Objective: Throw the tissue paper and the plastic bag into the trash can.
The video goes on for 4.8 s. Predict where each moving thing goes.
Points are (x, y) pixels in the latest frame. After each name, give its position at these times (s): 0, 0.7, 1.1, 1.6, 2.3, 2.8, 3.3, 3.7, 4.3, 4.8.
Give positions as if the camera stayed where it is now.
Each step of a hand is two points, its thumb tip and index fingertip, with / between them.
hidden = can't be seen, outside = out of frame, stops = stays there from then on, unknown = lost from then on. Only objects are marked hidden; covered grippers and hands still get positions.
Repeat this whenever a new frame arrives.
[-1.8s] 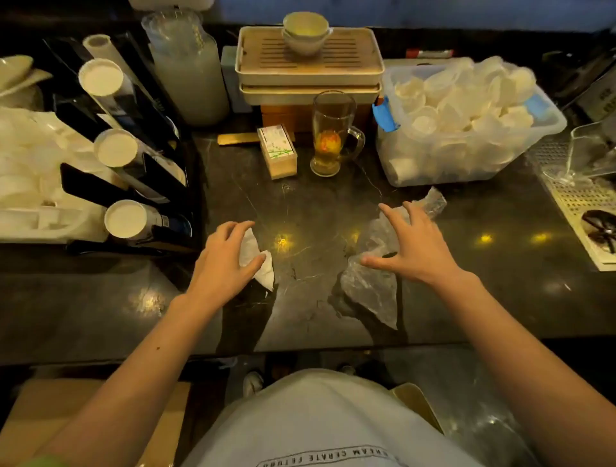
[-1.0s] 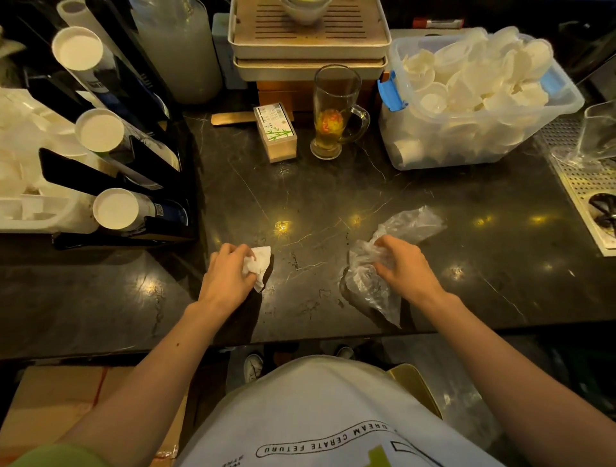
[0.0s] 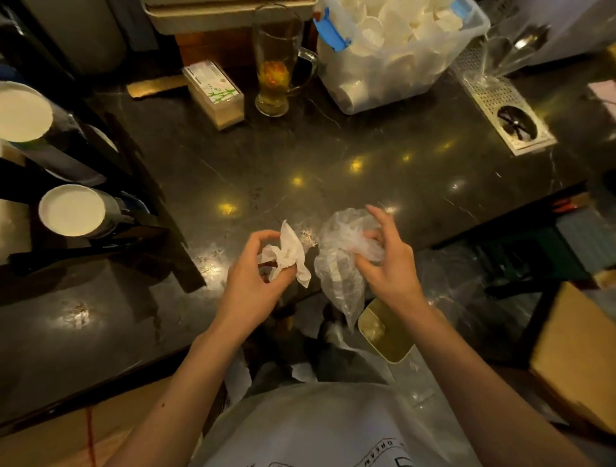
crumpled white tissue: (288, 254) (506, 372) (541, 399) (460, 326) (390, 327) (373, 325) (374, 319) (394, 327) (443, 347) (536, 384)
clear plastic bag: (344, 258) (516, 378) (558, 409) (491, 343) (403, 340) (381, 331) (383, 325) (385, 332) stops
left hand: (298, 265)/(287, 236) (502, 382)/(499, 347) (526, 400)/(536, 375) (460, 327)/(455, 318) (392, 328)/(388, 319) (374, 323)/(369, 316) (374, 325)/(370, 315) (396, 330)/(393, 323) (488, 338)/(481, 325) outside
right hand: (353, 255)/(361, 217) (522, 379)/(524, 357) (563, 410)/(578, 395) (494, 348)/(499, 340) (408, 337)/(411, 335) (387, 329)/(394, 329) (385, 331)/(395, 329) (408, 336)/(412, 329) (503, 351)/(508, 340) outside

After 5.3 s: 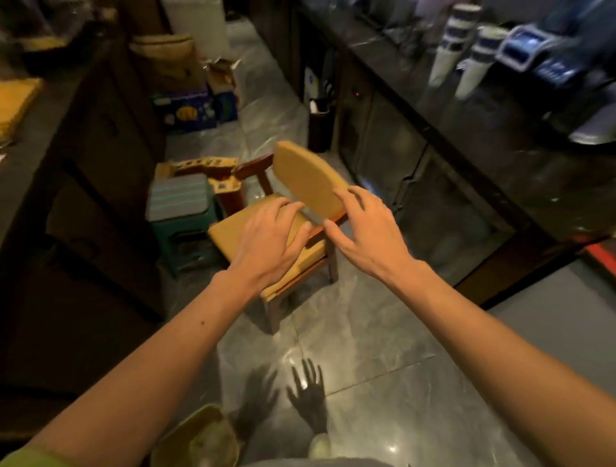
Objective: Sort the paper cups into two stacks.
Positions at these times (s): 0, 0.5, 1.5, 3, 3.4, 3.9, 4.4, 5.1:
white printed paper cup: (492, 32) (492, 32) (492, 32) outside outside (506, 36) (495, 28) (495, 28)
blue paper cup: (488, 43) (488, 43) (488, 43) (488, 43) (488, 43) (488, 43) (488, 43) (491, 25)
left hand: (313, 222)/(304, 205) (422, 121)/(416, 111) (489, 48)/(485, 42) (488, 52)/(486, 41) (485, 53)/(486, 44) (485, 53)/(485, 46) (484, 54)/(485, 46) (481, 56)/(484, 46)
right hand: (331, 218)/(343, 189) (445, 131)/(459, 110) (508, 41)/(520, 31) (514, 13)/(539, 8) (530, 19)/(558, 18) (500, 80)/(529, 76) (497, 77)/(534, 71) (483, 36)/(507, 38)

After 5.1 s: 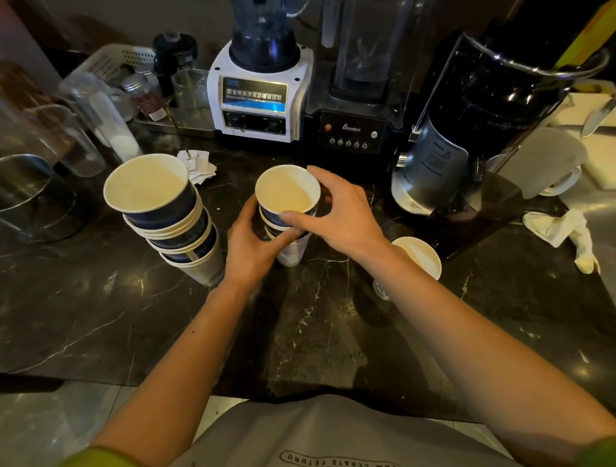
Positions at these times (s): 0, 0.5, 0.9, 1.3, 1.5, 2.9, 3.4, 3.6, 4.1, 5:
blue paper cup: (287, 198) (385, 177) (350, 243) (346, 257) stops
white printed paper cup: hidden (289, 207) (289, 207) (289, 207) (289, 207) (285, 201) (294, 174) (333, 165) (459, 212) (422, 271)
right hand: (281, 214)/(308, 169) (398, 184)/(420, 157) (342, 249)/(368, 207) (307, 234)/(326, 173) (277, 229)/(295, 173) (282, 220)/(284, 214) (303, 155)/(306, 162) (370, 141)/(365, 148) (514, 214)/(504, 216) (343, 232)/(343, 199)

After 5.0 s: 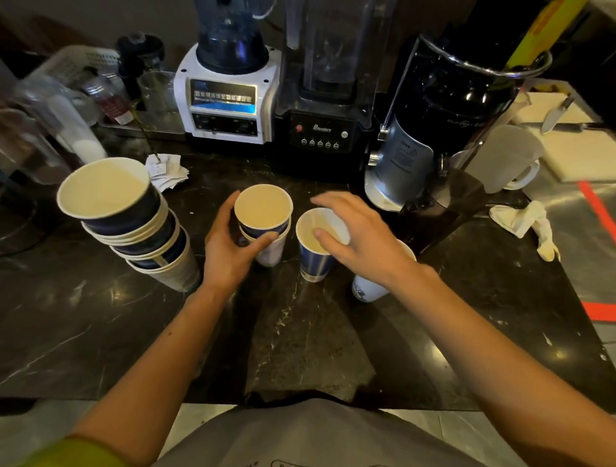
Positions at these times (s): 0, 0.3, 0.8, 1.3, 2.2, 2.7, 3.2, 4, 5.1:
white printed paper cup: (371, 286) (371, 286) (371, 286) (371, 286) (371, 286) (371, 286) (374, 292) (307, 261) hidden
blue paper cup: (319, 245) (319, 245) (319, 245) (319, 245) (319, 245) (319, 245) (324, 275) (260, 266) (248, 263)
blue paper cup: (264, 213) (260, 210) (289, 153) (335, 217) (329, 238) (329, 238) (325, 238) (247, 231) (212, 232)
nested white printed paper cups: (270, 250) (270, 250) (270, 250) (265, 229) (351, 169) (434, 223) (390, 264) (315, 227) (286, 226)
left hand: (272, 235)/(239, 195) (277, 241)/(247, 200) (279, 247)/(249, 207) (277, 247)/(249, 207) (348, 200)/(307, 130) (341, 262)/(302, 195) (332, 265)/(301, 212) (270, 251)/(212, 210) (167, 244)/(89, 216)
right hand: (315, 231)/(315, 199) (248, 235)/(257, 175) (296, 154)/(323, 91) (322, 234)/(339, 174) (344, 204)/(368, 148) (422, 256)/(451, 209) (381, 301)/(402, 252) (311, 258)/(331, 221) (101, 227)/(129, 152)

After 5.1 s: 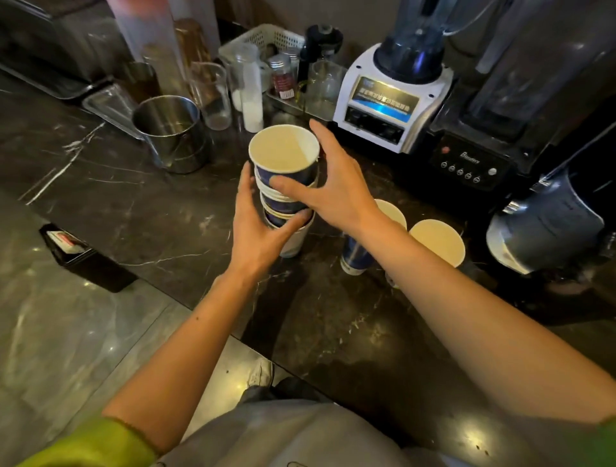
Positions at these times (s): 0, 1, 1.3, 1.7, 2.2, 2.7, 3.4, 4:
blue paper cup: (285, 159) (416, 185) (362, 218) (373, 221) stops
white printed paper cup: hidden (278, 166) (278, 166) (278, 166) (282, 153) (450, 130) (443, 241) (441, 239)
left hand: (304, 211)/(255, 166) (301, 207)/(266, 168) (288, 206)/(252, 165) (301, 207)/(271, 167) (301, 206)/(271, 168) (305, 211)/(275, 169) (299, 210)/(269, 169) (298, 210)/(270, 171)
right hand: (272, 179)/(309, 124) (417, 200)/(470, 162) (352, 242)/(386, 190) (277, 205)/(310, 138) (270, 170)/(300, 115) (488, 120)/(539, 87) (423, 261)/(462, 209) (262, 200)/(279, 140)

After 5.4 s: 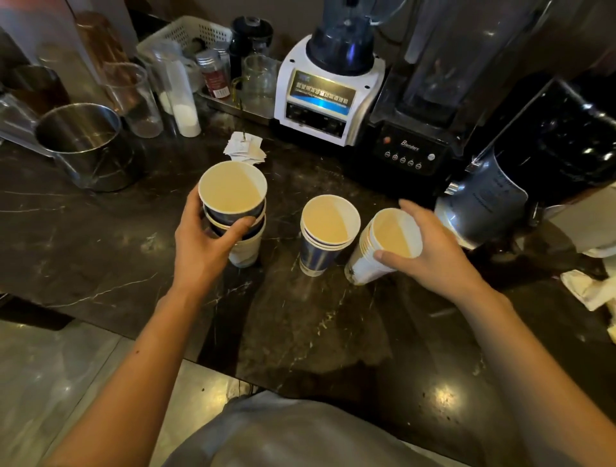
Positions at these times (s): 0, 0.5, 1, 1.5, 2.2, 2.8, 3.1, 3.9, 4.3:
white printed paper cup: (394, 238) (376, 240) stops
blue paper cup: (233, 195) (225, 194) (293, 134) (349, 202) (324, 228) stops
white printed paper cup: hidden hidden (232, 204) (232, 204) (232, 204) (232, 204) (229, 202) (234, 152) (403, 136)
left hand: (246, 221)/(209, 180) (247, 223)/(211, 186) (253, 231)/(215, 191) (250, 233)/(212, 191) (251, 233)/(215, 193) (257, 231)/(224, 190) (256, 230)/(225, 190) (259, 229)/(227, 191) (259, 235)/(223, 193)
right hand: (373, 254)/(398, 199) (212, 231)/(227, 152) (303, 136)/(339, 68) (337, 222)/(363, 155) (216, 238)/(226, 172) (225, 228)/(231, 164) (226, 227)/(225, 189) (250, 115)/(256, 113) (466, 128)/(461, 123)

